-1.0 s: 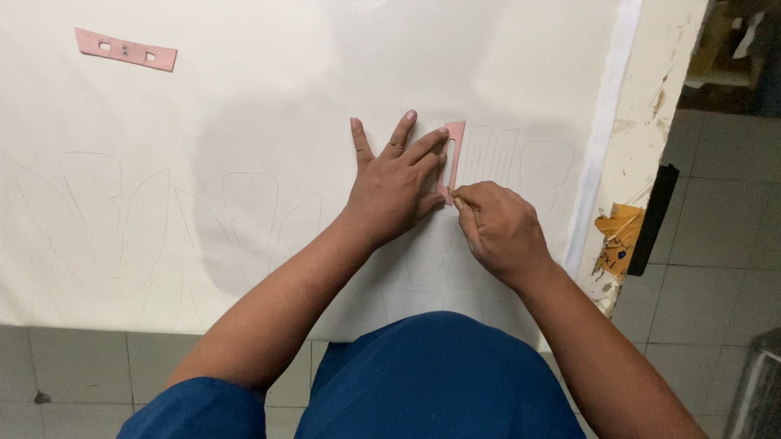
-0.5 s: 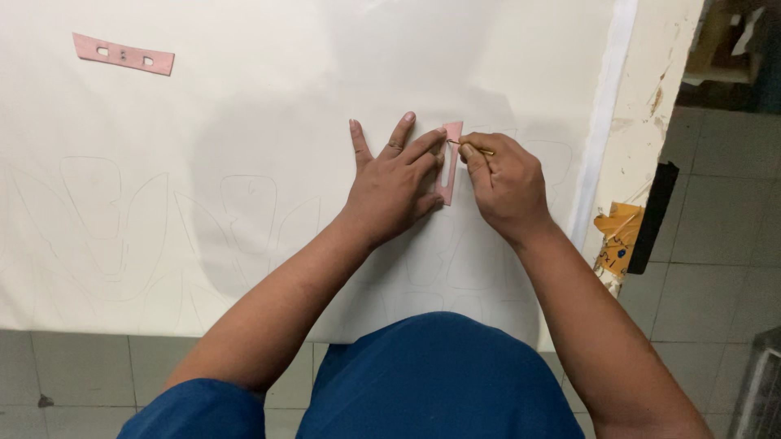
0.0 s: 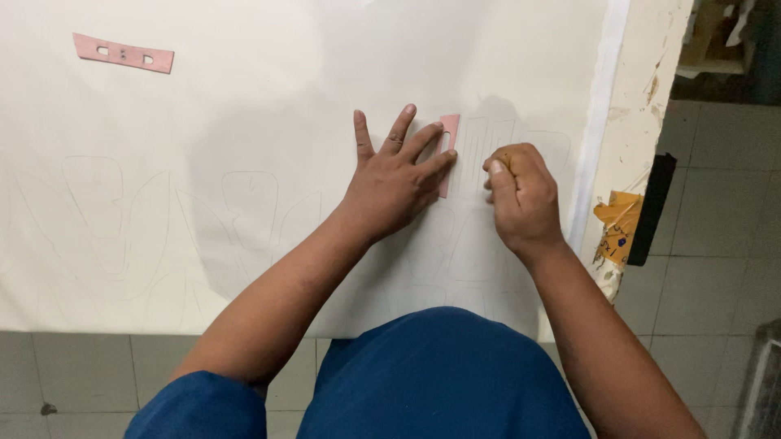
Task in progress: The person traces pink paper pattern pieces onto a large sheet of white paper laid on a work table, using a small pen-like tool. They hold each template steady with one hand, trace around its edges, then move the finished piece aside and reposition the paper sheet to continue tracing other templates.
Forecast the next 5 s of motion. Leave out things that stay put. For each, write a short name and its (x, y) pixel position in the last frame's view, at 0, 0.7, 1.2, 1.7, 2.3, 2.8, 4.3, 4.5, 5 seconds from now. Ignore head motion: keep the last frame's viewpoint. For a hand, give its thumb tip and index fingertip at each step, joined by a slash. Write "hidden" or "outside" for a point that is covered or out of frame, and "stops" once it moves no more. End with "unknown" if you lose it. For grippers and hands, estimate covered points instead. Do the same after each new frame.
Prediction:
pink template with long slot: (444, 156) (419, 153) stops
small yellowish tracing pen: (498, 162) (469, 185) (469, 185) (470, 186) (430, 131) (433, 109) (437, 203) (435, 199) (440, 141)
left hand: (437, 192)/(450, 155) (411, 195)/(418, 157) (411, 195)/(417, 154) (412, 195)/(419, 155) (417, 183)/(422, 151) (419, 180)/(424, 143) (411, 174)/(415, 172) (402, 192)/(412, 175) (421, 192)/(418, 124)
right hand: (496, 166)/(486, 167) (472, 196)/(463, 181) (471, 196)/(462, 181) (469, 190)/(461, 179) (422, 132)/(424, 133) (427, 111)/(429, 108) (431, 207)/(429, 199) (428, 202)/(425, 193) (435, 143)/(433, 137)

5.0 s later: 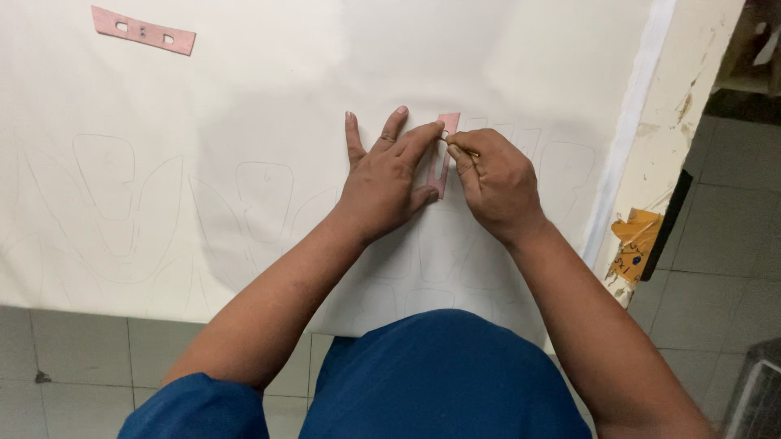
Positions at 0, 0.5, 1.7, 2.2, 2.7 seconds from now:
pink template with long slot: (442, 156) (442, 156) (440, 155) (399, 149) (401, 152)
small yellowish tracing pen: (461, 148) (453, 185) (496, 225) stops
left hand: (435, 196)/(439, 127) (438, 193)/(438, 127) (436, 188)/(448, 152) (397, 186)/(414, 148) (393, 187)/(402, 150)
right hand: (456, 149)/(455, 143) (452, 185)/(452, 181) (486, 239)/(489, 209) (477, 238)/(486, 209) (477, 236)/(487, 213)

